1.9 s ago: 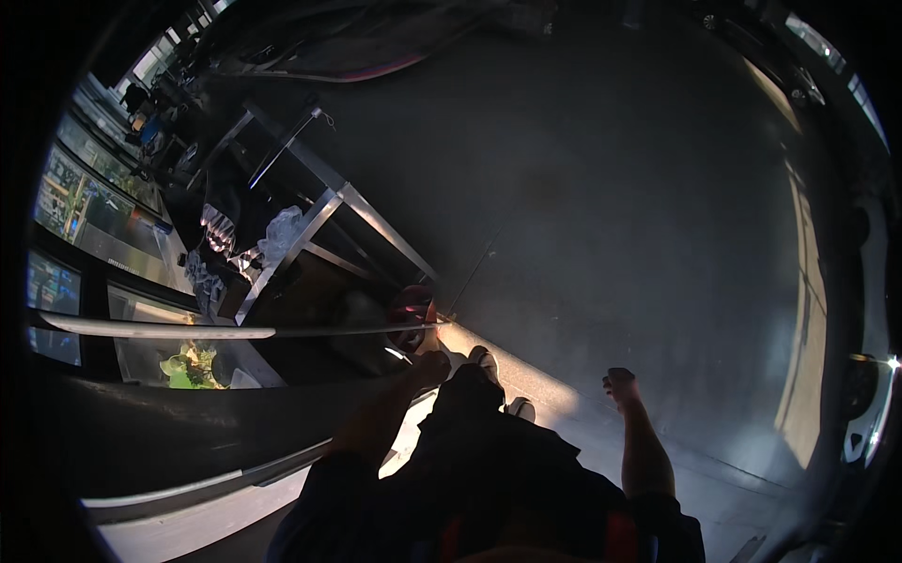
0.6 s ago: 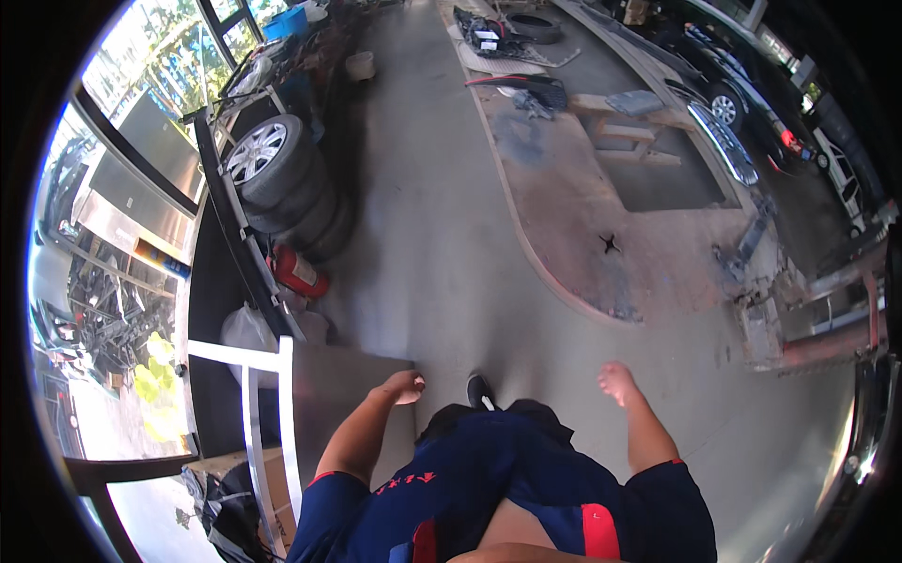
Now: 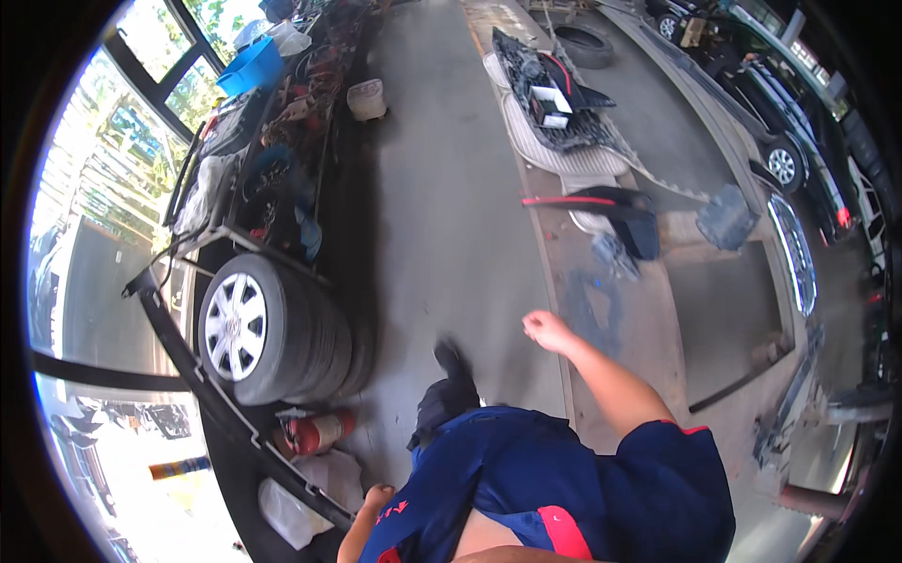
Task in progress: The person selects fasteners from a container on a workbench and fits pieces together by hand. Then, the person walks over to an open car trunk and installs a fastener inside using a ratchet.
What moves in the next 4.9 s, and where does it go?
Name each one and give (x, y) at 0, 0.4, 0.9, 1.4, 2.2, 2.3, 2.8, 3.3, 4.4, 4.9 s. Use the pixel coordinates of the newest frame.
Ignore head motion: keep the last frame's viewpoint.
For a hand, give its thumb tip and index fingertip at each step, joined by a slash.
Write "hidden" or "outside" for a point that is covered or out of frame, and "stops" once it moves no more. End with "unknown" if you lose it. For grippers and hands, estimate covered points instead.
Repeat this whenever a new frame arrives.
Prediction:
left hand: (397, 486)/(399, 490) (340, 245)/(343, 253) (356, 127)/(355, 133) (359, 40)/(361, 43) (378, 8)/(378, 9) (379, 0)/(380, 2) outside outside outside outside
right hand: (529, 328)/(530, 330) (470, 169)/(470, 170) (433, 47)/(434, 51) (470, 45)/(471, 48) outside outside outside outside outside outside

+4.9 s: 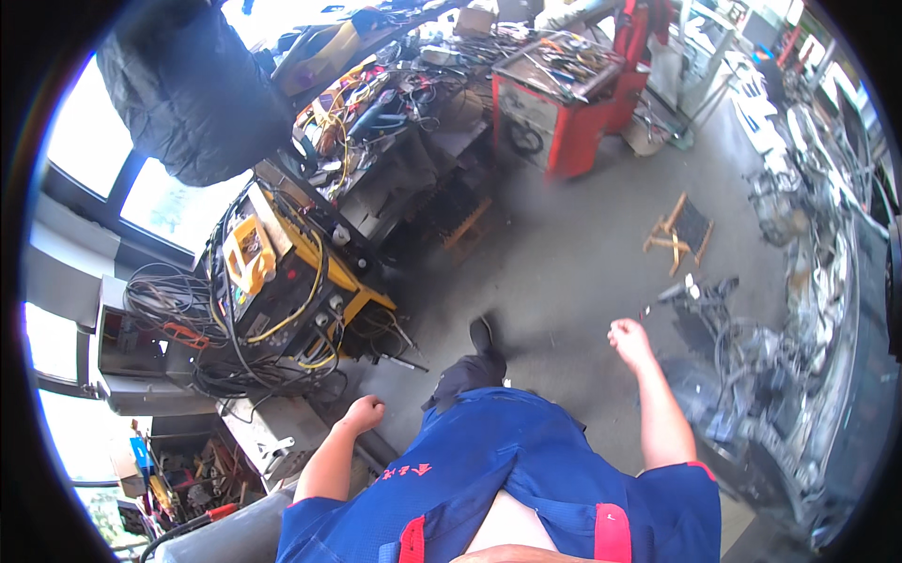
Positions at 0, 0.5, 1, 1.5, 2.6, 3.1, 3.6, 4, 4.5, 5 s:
yellow cut-open jug of fasteners: (327, 59) (327, 59) (327, 59) (327, 59) (327, 59) (327, 59) (327, 59) (310, 86) (318, 71) (370, 45)
clipboard with papers: hidden hidden (306, 34) (306, 34) (275, 68) (248, 39) (222, 81) (213, 93) stops
left hand: (383, 407)/(385, 407) (390, 193)/(391, 191) (330, 61)/(325, 52) (328, 69)/(311, 60) (265, 101)/(258, 84) (231, 65)/(231, 44) (209, 98)/(204, 90) (251, 80)/(241, 70) (279, 89)/(272, 88) (334, 43)/(319, 49)
right hand: (611, 330)/(608, 331) (506, 136)/(504, 137) (431, 36)/(425, 36) (418, 39)/(414, 40) (292, 41)/(291, 55) (279, 17)/(271, 26) (303, 33)/(298, 36) (333, 36)/(323, 38) (348, 26)/(335, 32) (381, 3)/(378, 7)

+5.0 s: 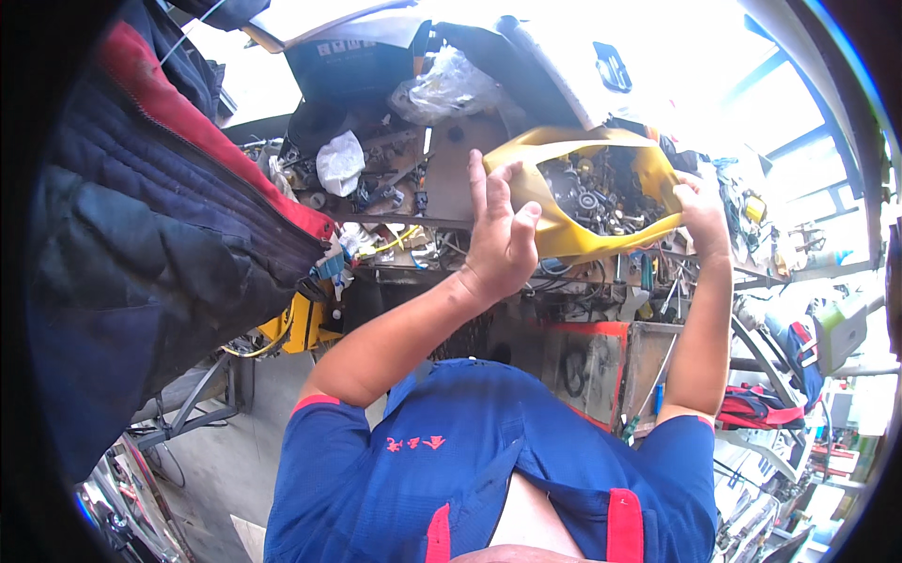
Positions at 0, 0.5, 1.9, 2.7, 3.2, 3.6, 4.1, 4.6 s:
yellow cut-open jug of fasteners: (592, 194) (574, 187) (574, 190) (572, 186) (484, 182) (482, 181) (461, 169) (428, 161)
crumpled white tissue: (340, 163) (343, 156) (316, 103) (391, 146) (391, 146) (391, 146) hidden hidden
left hand: (531, 211)/(512, 167) (337, 161)/(338, 130) (274, 95)/(292, 88) (504, 176)/(481, 142) (375, 143)/(398, 133) (416, 194)/(407, 140) (389, 181)/(394, 130) (346, 160)/(354, 117)
right hand: (676, 189)/(667, 177) (633, 152)/(640, 136) (633, 154)/(640, 142) (666, 183)/(656, 177) (600, 206)/(606, 179) (582, 224)/(598, 182) (557, 219)/(579, 184) (583, 208)/(579, 180)

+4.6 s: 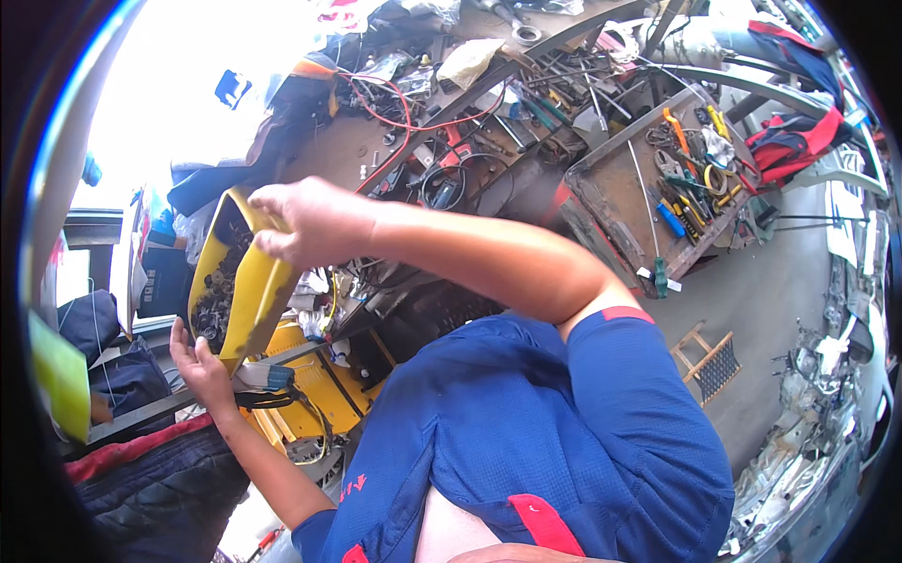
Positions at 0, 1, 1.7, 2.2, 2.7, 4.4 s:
yellow cut-open jug of fasteners: (240, 277) (247, 272) (246, 276) (248, 258) stops
left hand: (198, 340)/(181, 317) (211, 311)/(209, 299) (219, 310)/(216, 300) (222, 299)/(217, 291) stops
right hand: (269, 232)/(268, 203) (402, 17)/(393, 24) (249, 147)/(245, 143) outside outside outside

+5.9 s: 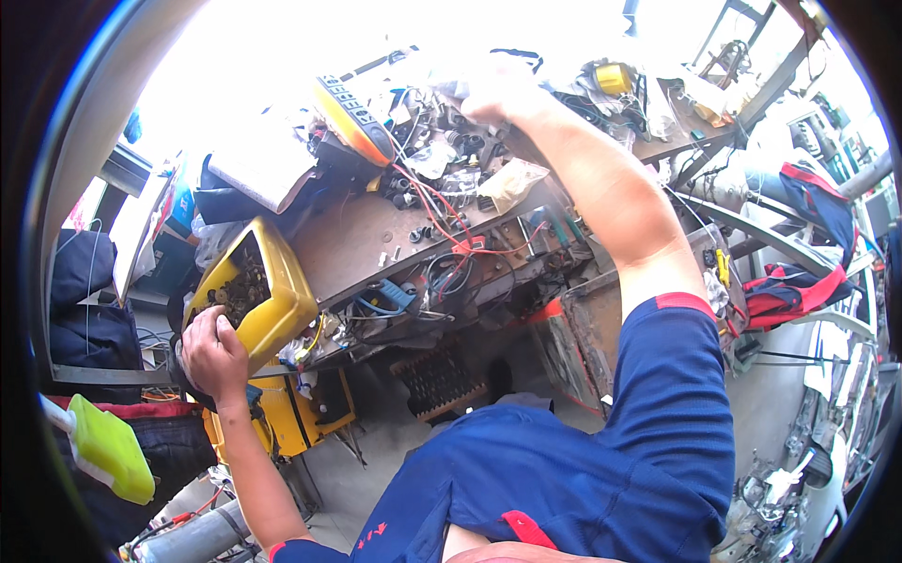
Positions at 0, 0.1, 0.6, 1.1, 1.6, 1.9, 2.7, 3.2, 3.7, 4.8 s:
yellow cut-open jug of fasteners: (251, 293) (251, 295) (253, 291) (258, 289) (256, 291) (257, 289) (263, 289) (275, 294) (327, 265) (327, 265)
orange multimeter with leads: (354, 120) (354, 120) (354, 120) (354, 120) (353, 119) (351, 105) (488, 321) (562, 196) hidden hidden
flat dark box: hidden hidden hidden hidden hidden (353, 154) (353, 154) (353, 154) (353, 154) (291, 135)
clear plastic bag: (458, 82) (458, 70) (516, 35) hidden hidden hidden hidden hidden hidden hidden
left hand: (220, 319)/(217, 310) (220, 319)/(218, 309) (218, 315)/(217, 305) (217, 319)/(217, 310) (218, 317)/(218, 309) (218, 313)/(218, 305) (190, 305)/(191, 295) (204, 318)/(209, 311) (235, 271)/(234, 240) (293, 149)/(307, 120)
right hand: (475, 102)/(460, 69) (484, 83)/(476, 57) (528, 45)/(537, 23) (434, 61)/(451, 39) (332, 127)/(370, 114) (335, 147)/(353, 133) (507, 353)/(504, 328) (551, 205)/(577, 197) (565, 199)/(547, 182) (549, 132)/(545, 123)

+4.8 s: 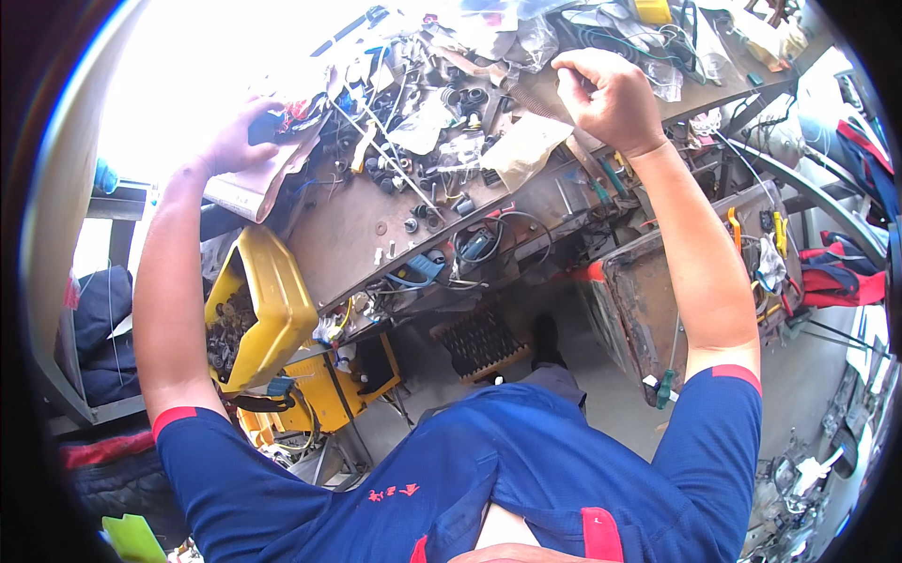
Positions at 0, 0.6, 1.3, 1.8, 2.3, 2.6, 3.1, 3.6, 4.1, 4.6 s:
yellow cut-open jug of fasteners: (257, 307) (257, 307) (257, 307) (257, 307) (257, 307) (257, 307) (257, 307) (239, 340) (206, 391) (210, 400)
flat dark box: (268, 127) (250, 139) stops
cream plastic parts bag: (524, 148) (524, 148) (538, 119) (497, 118) (563, 108) stops
left hand: (272, 142)/(282, 106) (349, 173)/(367, 154) (358, 175)/(381, 143) (345, 197)/(371, 170) (324, 210)/(344, 198) (349, 173)/(347, 164) (289, 257)/(294, 233) (237, 382)/(222, 361) (249, 372)/(238, 378) (225, 370)/(213, 353)
right hand: (568, 74)/(561, 63) (421, 209)/(417, 186) (523, 86)/(514, 84) (482, 108)/(477, 94) (460, 156)/(463, 136) (477, 161)/(462, 142) (493, 156)/(469, 143) (325, 322)/(299, 305) (287, 352)/(273, 350) (281, 396)/(267, 397)

